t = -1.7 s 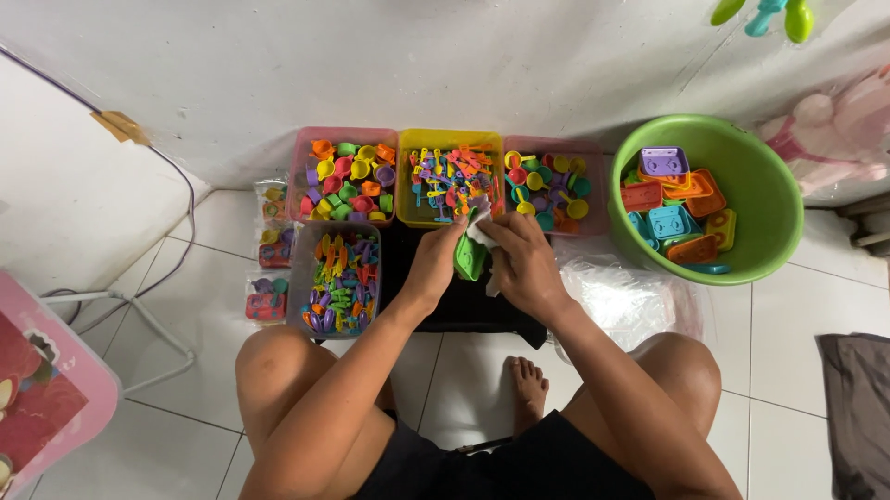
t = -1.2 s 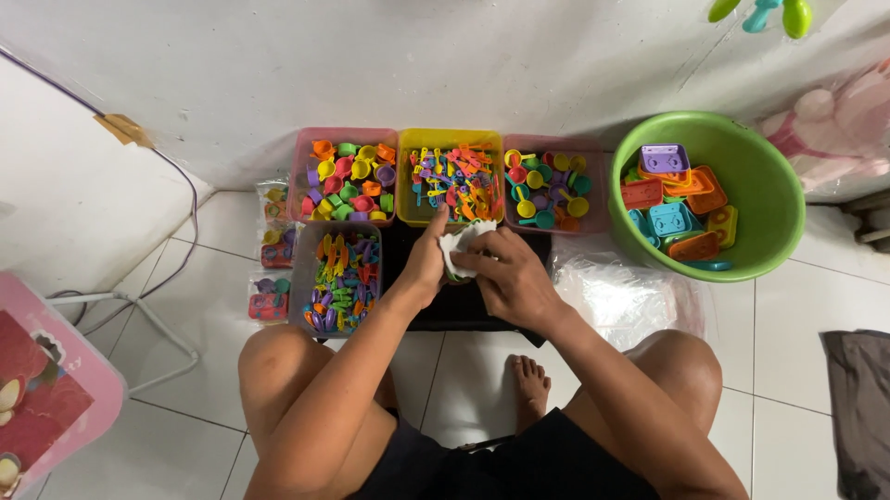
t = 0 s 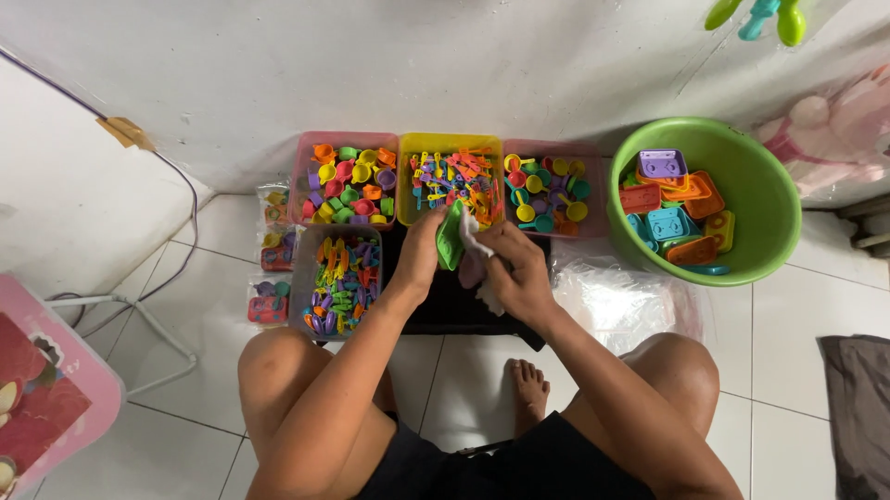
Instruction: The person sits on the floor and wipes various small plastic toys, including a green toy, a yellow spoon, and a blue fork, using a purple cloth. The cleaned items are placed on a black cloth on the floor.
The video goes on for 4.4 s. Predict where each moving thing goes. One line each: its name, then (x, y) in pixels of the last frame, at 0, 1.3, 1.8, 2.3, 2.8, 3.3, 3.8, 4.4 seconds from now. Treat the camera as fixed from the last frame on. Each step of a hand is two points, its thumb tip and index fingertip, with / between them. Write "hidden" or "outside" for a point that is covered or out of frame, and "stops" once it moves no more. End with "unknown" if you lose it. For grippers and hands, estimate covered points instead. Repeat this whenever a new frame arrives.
purple and white cloth: (474, 256) (461, 262) (477, 244) (472, 251) (480, 254) (469, 240) (459, 284) (483, 229)
left hand: (444, 204)/(461, 215) (453, 210)/(458, 204) (448, 211)/(469, 208) (441, 211)/(462, 209) (442, 214)/(465, 216) (446, 215)/(466, 223) (443, 210)/(461, 208) (456, 207)/(472, 231)
right hand: (491, 254)/(469, 241) (472, 268)/(451, 263) (499, 256)/(476, 247) (486, 256)/(463, 247) (490, 253)/(473, 244) (487, 246)/(469, 247) (464, 279)/(454, 285) (490, 253)/(476, 244)

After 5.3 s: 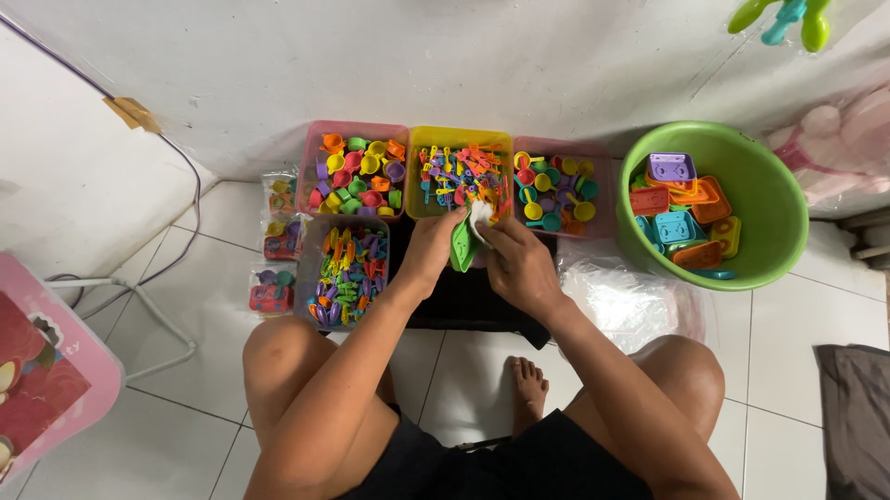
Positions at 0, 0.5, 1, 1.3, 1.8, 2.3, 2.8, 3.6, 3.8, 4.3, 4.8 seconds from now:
green toy stove: (462, 244) (464, 241) (460, 249) (460, 244) (483, 243) (478, 241) (478, 272) (467, 270) stops
purple and white cloth: (481, 225) (485, 231) (480, 227) (480, 258) (500, 249) (535, 221) (552, 221) (434, 201) (433, 212) (458, 226) (427, 215)
left hand: (464, 207)/(470, 230) (465, 203)/(473, 228) (469, 211)/(470, 230) (462, 211)/(459, 241) (486, 220)/(494, 244) (485, 246)/(466, 200) (480, 270)/(485, 233) (401, 170)/(451, 162) (390, 167)/(413, 180) (433, 183)/(465, 199) (411, 179)/(414, 181)
right hand: (495, 247)/(476, 229) (503, 242)/(482, 226) (500, 241)/(483, 235) (494, 253)/(477, 242) (511, 227)/(502, 226) (561, 204)/(562, 204) (589, 199)/(584, 185) (605, 178)/(606, 163) (579, 195)/(580, 185) (561, 218)/(558, 213) (548, 194)/(554, 198)

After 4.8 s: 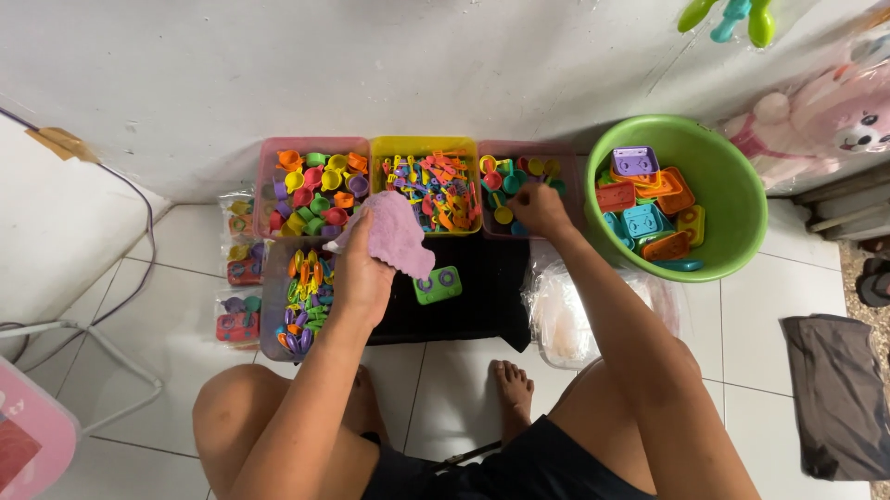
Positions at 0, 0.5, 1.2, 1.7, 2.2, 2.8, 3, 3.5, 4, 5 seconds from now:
purple and white cloth: (391, 235) (396, 232) (425, 234) (431, 242) (436, 266) (440, 262) (442, 258) (438, 238) stops
yellow toy spoon: (502, 214) (500, 215) (450, 243) (473, 240) (473, 242) (473, 244) (476, 244) (477, 245) (488, 233) hidden
left hand: (370, 201)/(375, 200) (375, 204)/(376, 201) (395, 200)/(422, 198) (422, 280)/(432, 241) (440, 255)/(440, 248) (448, 243)/(443, 247) (450, 245)/(443, 250) (454, 242)/(454, 235) (413, 231)/(419, 223) (431, 221)/(433, 218)
right hand: (516, 198)/(522, 201) (500, 222)/(500, 219) (454, 257)/(450, 235) (481, 252)/(469, 235) (476, 266)/(461, 252) (480, 258)/(472, 236) (482, 257)/(476, 237) (477, 261)/(475, 225) (487, 253)/(488, 211) (464, 250)/(460, 244)

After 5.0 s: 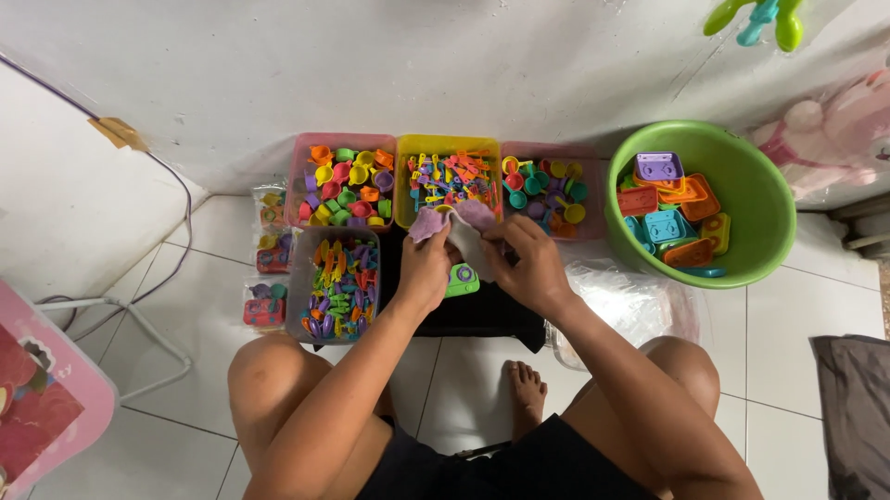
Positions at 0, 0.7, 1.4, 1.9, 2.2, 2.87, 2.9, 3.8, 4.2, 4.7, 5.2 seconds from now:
purple and white cloth: (458, 228) (458, 232) (471, 252) (466, 262) (470, 251) (470, 248) (470, 248) (472, 240) (458, 222) (446, 224) (446, 225)
left hand: (454, 216)/(456, 214) (466, 237)/(464, 251) (457, 250)/(472, 242) (464, 250)/(476, 245) (462, 252)/(474, 240) (459, 243)/(469, 247) (460, 242)/(471, 245) (464, 247)/(483, 228) (442, 208)/(458, 210) (397, 207)/(425, 190) (411, 210)/(434, 199)
right hand: (485, 245)/(481, 239) (495, 245)/(489, 239) (494, 246)/(491, 242) (498, 242)/(494, 236) (493, 244)/(490, 238) (493, 246)/(488, 238) (493, 245)/(487, 237) (498, 241)/(495, 236) (501, 233)/(502, 229) (503, 229)/(504, 225) (489, 241)/(486, 235)

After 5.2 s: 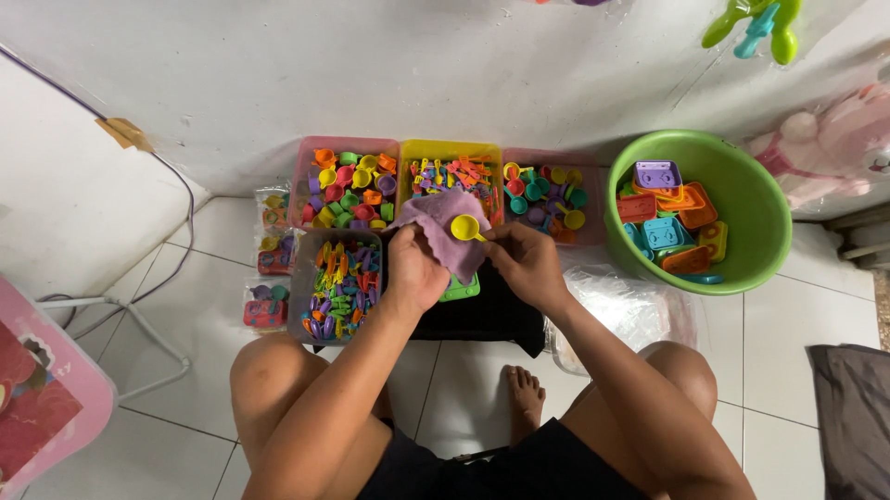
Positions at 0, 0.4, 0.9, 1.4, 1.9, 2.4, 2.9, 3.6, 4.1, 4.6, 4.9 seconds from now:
purple and white cloth: (445, 229) (461, 231) (455, 231) (455, 240) (465, 237) (463, 233) (459, 237) (461, 237) (463, 239) (463, 226) (460, 221)
left hand: (410, 215)/(434, 204) (435, 229)/(441, 218) (479, 233)/(476, 226) (474, 252)/(477, 222) (481, 248)/(481, 244) (461, 242)/(470, 253) (465, 238)/(458, 269) (461, 239)/(465, 260) (473, 247)/(489, 234) (458, 234)/(452, 267) (463, 236)/(467, 245)

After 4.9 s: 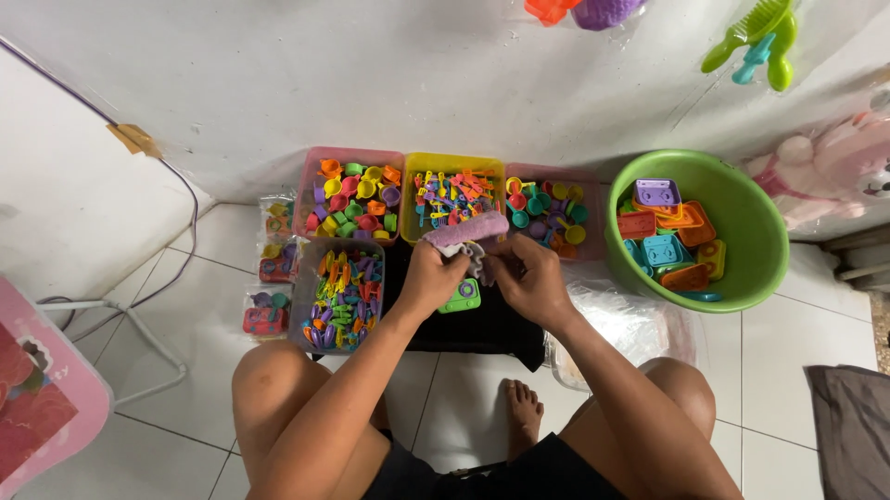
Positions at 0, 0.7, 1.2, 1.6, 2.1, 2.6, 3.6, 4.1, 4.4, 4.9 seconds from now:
purple and white cloth: (466, 235) (466, 236) (470, 236) (473, 259) (456, 239) (469, 236) (461, 246) (474, 256) (482, 267) (418, 216)
yellow toy spoon: hidden hidden hidden hidden hidden (470, 237) (477, 221) (494, 232) (516, 225) (489, 275)
left hand: (468, 249)/(472, 258) (463, 250)/(462, 272) (473, 242)/(465, 269) (478, 260)/(462, 283) (470, 245)/(471, 250) (476, 249)/(479, 240) (479, 241)/(479, 238) (487, 245)/(461, 289) (499, 266)/(477, 292) (358, 199)/(400, 190)
right hand: (492, 262)/(488, 256) (493, 261)/(489, 253) (493, 269)/(488, 263) (500, 273)/(495, 266) (493, 261)/(493, 259) (488, 263)/(487, 263) (489, 266)/(488, 271) (500, 247)/(500, 257) (518, 232)/(520, 248) (495, 273)/(506, 277)

